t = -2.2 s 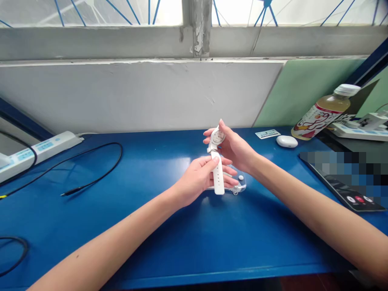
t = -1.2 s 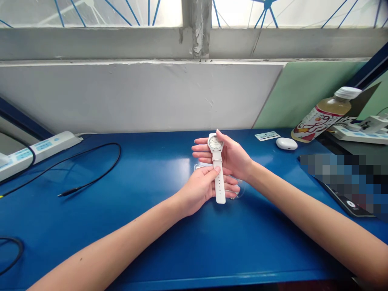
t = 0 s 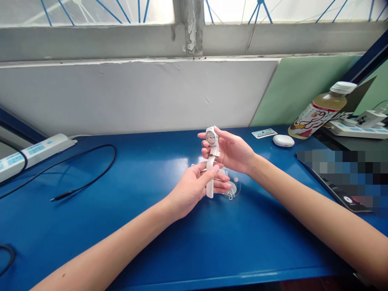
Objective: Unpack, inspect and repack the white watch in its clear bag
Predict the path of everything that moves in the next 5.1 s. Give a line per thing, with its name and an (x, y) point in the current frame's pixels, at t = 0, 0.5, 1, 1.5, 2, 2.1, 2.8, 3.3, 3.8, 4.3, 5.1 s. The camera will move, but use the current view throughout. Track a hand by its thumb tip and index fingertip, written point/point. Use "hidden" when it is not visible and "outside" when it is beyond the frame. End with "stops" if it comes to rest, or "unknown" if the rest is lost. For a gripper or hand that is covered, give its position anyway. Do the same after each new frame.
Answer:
white wristwatch: (212, 155) (215, 162) (217, 162) (217, 162) (218, 163) (219, 162) (213, 152) (211, 159) (218, 164) (218, 161) (214, 164)
left hand: (221, 165)/(225, 169) (228, 172)/(236, 178) (229, 174)/(233, 176) (227, 174)/(236, 178) (229, 177)/(238, 180) (224, 170)/(236, 179) (224, 170)/(225, 161) (222, 168)/(229, 171) (231, 177)/(240, 182) (226, 170)/(232, 174) (225, 169)/(234, 179)
right hand: (213, 128)/(202, 135) (207, 140)/(194, 140) (208, 136)/(192, 138) (207, 137)/(192, 138) (207, 141)/(194, 134) (211, 130)/(198, 128) (206, 132)/(205, 138) (202, 143)/(201, 145) (212, 126)/(193, 134) (219, 117)/(195, 127) (221, 116)/(190, 139)

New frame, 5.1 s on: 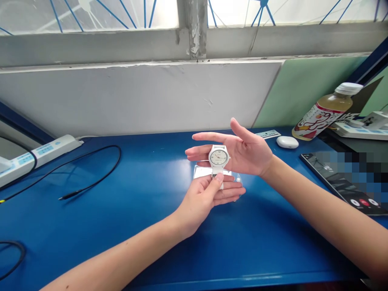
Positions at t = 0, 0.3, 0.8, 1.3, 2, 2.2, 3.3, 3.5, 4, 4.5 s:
white wristwatch: (218, 165) (220, 165) (229, 168) (239, 169) (233, 173) (230, 173) (225, 173) hidden hidden hidden
clear plastic bag with white card: (206, 172) (206, 172) (206, 172) (218, 183) (216, 175) stops
left hand: (229, 170)/(238, 180) (228, 171)/(242, 181) (215, 178)/(219, 160) (222, 198)/(221, 171) (216, 186)/(215, 166) (219, 188)/(218, 170) (220, 186)/(219, 167) (220, 186)/(217, 169) (216, 184)/(218, 166) (217, 185)/(218, 167)
right hand: (226, 117)/(195, 140) (224, 120)/(195, 142) (244, 177)/(228, 152) (249, 171)/(242, 166) (246, 181)/(238, 173) (244, 179)/(234, 174) (241, 181)/(225, 172) (241, 184)/(225, 171) (243, 178)/(232, 168) (234, 189)/(224, 170)

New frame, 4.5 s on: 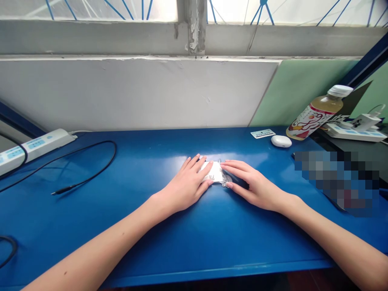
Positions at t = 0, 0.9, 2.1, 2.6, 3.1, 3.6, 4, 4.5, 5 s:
white wristwatch: hidden hidden (224, 160) (227, 167) (216, 172) (218, 173) (218, 172) (217, 170) (216, 165)
clear plastic bag with white card: (213, 173) (215, 173) (221, 163) (227, 174) (218, 176) (219, 176) (219, 176) (218, 175) (215, 169)
left hand: (212, 182)/(214, 164) (212, 181)/(213, 165) (210, 178)/(213, 160) (218, 197)/(217, 151) (220, 198)/(210, 157) (214, 198)/(211, 157) (214, 196)/(211, 158) (214, 195)/(211, 158) (204, 173)/(204, 157)
right hand: (229, 185)/(219, 168) (228, 183)/(216, 171) (242, 158)/(236, 156) (233, 152)/(229, 156) (229, 180)/(221, 157) (229, 193)/(221, 157) (230, 192)/(222, 157) (229, 191)/(223, 155) (229, 176)/(226, 156)

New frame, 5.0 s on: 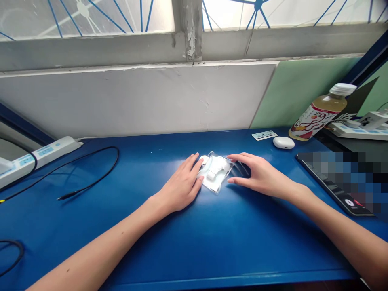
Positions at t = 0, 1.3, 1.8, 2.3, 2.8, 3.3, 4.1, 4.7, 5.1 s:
white wristwatch: (215, 168) (219, 174) (220, 174) (219, 174) (219, 172) (218, 161) hidden hidden hidden
clear plastic bag with white card: (215, 172) (216, 175) (216, 175) (216, 175) (217, 175) (217, 162) (219, 176) stops
left hand: (204, 177)/(204, 160) (208, 189)/(204, 162) (208, 189)/(210, 165) (207, 190)/(208, 166) (208, 184)/(209, 168) (206, 180)/(206, 164) (206, 189)/(206, 163) stops
right hand: (229, 180)/(226, 159) (233, 186)/(225, 161) (234, 188)/(224, 162) (233, 188)/(225, 160) (236, 193)/(225, 161) (237, 163)/(231, 161) (234, 170)/(227, 161) (232, 183)/(225, 166) (232, 184)/(222, 166)

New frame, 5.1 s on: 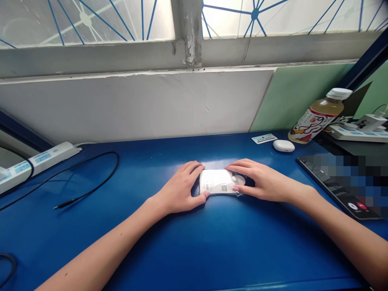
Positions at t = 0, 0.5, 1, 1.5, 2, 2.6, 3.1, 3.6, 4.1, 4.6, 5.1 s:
white wristwatch: hidden hidden hidden hidden hidden hidden hidden hidden (232, 176) (234, 172) (245, 155)
right hand: (234, 189)/(224, 170) (231, 188)/(221, 166) (228, 192)/(221, 163) (232, 179)/(223, 157) (231, 178)/(221, 166) (235, 176)/(221, 172) (235, 181)/(227, 177) (229, 184)/(224, 178) (239, 184)/(234, 173) (239, 177)/(229, 170) (262, 149)/(250, 143)

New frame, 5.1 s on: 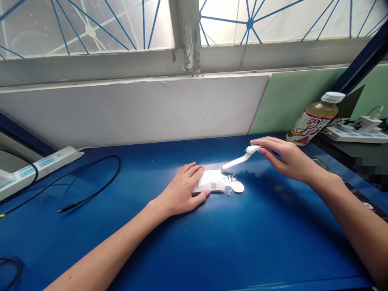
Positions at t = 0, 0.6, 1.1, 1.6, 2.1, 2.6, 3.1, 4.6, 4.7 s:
white wristwatch: (244, 157) (238, 173) (211, 164) (218, 174) (209, 169) (213, 170) (215, 170) stops
clear plastic bag with white card: (211, 181) (200, 179) stops
left hand: (208, 192)/(208, 170) (219, 193)/(224, 172) (219, 174)/(230, 184) (226, 182)/(237, 191) (216, 171)/(223, 179) (217, 177)/(228, 187) (222, 180)/(233, 192) (233, 189)/(236, 190) (232, 189)/(236, 190)
right hand: (260, 151)/(249, 146) (236, 181)/(234, 171) (205, 139)/(195, 148) (213, 140)/(195, 147) (207, 151)/(193, 154) (210, 149)/(197, 150) (216, 142)/(196, 148) (211, 149)/(199, 148) (211, 149)/(199, 148)

